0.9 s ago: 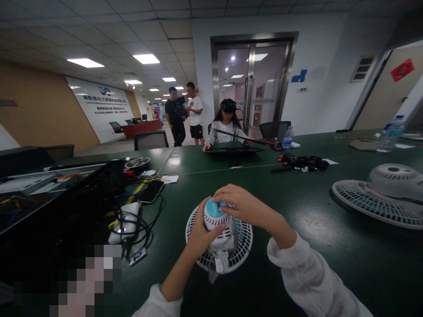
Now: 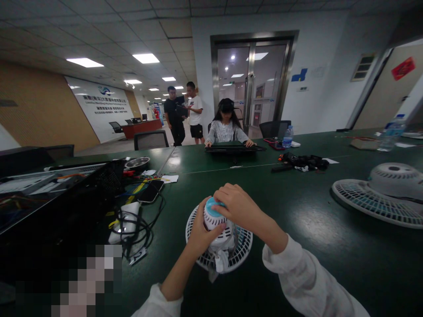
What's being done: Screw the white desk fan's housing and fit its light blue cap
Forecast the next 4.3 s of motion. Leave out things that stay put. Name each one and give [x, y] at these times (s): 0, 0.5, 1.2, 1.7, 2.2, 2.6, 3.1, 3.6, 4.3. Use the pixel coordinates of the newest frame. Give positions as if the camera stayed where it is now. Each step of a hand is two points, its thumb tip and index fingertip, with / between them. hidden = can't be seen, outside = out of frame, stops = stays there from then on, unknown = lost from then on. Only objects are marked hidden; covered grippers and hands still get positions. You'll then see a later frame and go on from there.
right hand: [213, 207]/[215, 203] [213, 198]/[211, 199] [215, 212]/[209, 207] [209, 205]/[209, 200] [212, 198]/[212, 198] [223, 207]/[211, 207] [217, 210]/[209, 205] [211, 202]/[211, 198] [218, 208]/[209, 205]

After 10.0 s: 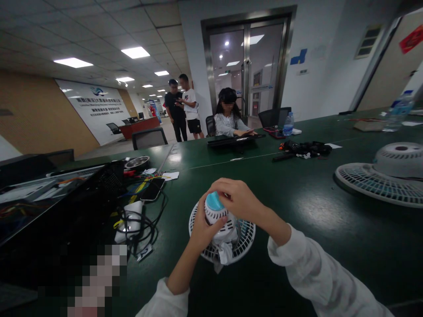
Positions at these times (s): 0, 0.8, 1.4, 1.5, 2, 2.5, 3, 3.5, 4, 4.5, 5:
right hand: [218, 194]/[207, 196] [216, 204]/[210, 201] [213, 192]/[208, 193] [217, 193]/[208, 193] [223, 201]/[205, 200] [215, 203]/[216, 197] [212, 190]/[216, 196] [222, 201]/[207, 200] [215, 204]/[210, 198] [212, 194]/[209, 190] [223, 197]/[208, 197]

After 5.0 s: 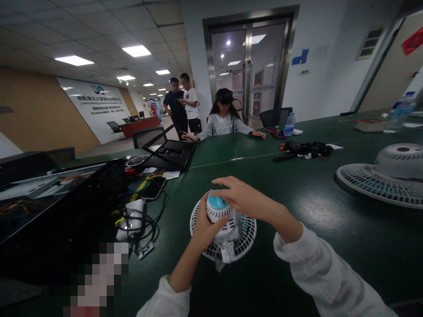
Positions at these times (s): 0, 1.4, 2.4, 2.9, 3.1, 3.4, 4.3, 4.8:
white desk fan: [223, 228] [229, 270] [260, 271] [324, 216] [360, 213] [359, 195] [339, 181] [377, 196]
light blue cap: [217, 201] [224, 238] [271, 233] [391, 227] hidden hidden hidden [357, 216]
left hand: [227, 215]/[214, 192] [238, 256]/[218, 220] [235, 265]/[226, 260] [319, 211]/[307, 204] [356, 206]/[347, 194] [376, 207]/[371, 191] [377, 195]/[373, 178] [375, 193]/[367, 171]
right hand: [225, 196]/[211, 196] [230, 239]/[216, 235] [272, 229]/[273, 228] [395, 218]/[379, 213] unknown

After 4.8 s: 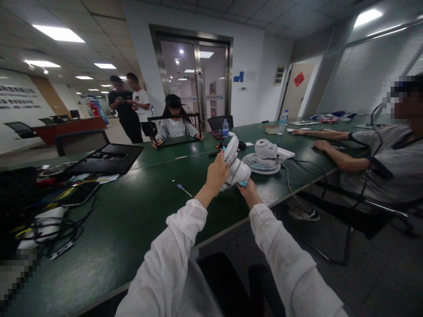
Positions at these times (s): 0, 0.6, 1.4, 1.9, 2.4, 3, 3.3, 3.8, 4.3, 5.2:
white desk fan: [233, 166] [161, 197] [138, 222] [138, 222] [138, 222] [138, 222] [138, 222] [138, 222] [139, 231] [139, 238]
left hand: [228, 163]/[225, 152] [136, 202]/[135, 200] [105, 256]/[98, 248] [105, 256]/[95, 247] [104, 256]/[96, 247] [103, 258]/[97, 249] [103, 258]/[97, 248] [114, 216]/[106, 204] [135, 213]/[125, 197] [133, 218]/[124, 203]
right hand: [245, 174]/[244, 173] [246, 180]/[247, 175] [239, 182]/[237, 180] [246, 180]/[247, 180] unknown

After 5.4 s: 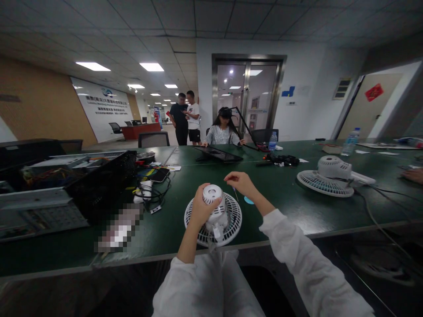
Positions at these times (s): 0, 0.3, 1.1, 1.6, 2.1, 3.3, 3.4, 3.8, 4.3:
small screwdriver: [236, 194] [234, 189] [223, 170] [222, 176] [218, 177] stops
right hand: [227, 184]/[223, 183] [231, 191]/[231, 188] [225, 168]/[226, 152] [220, 174]/[220, 157] [216, 176]/[212, 156] [215, 170]/[207, 161] [216, 169]/[209, 159] [220, 167]/[215, 156] [218, 169]/[212, 158]

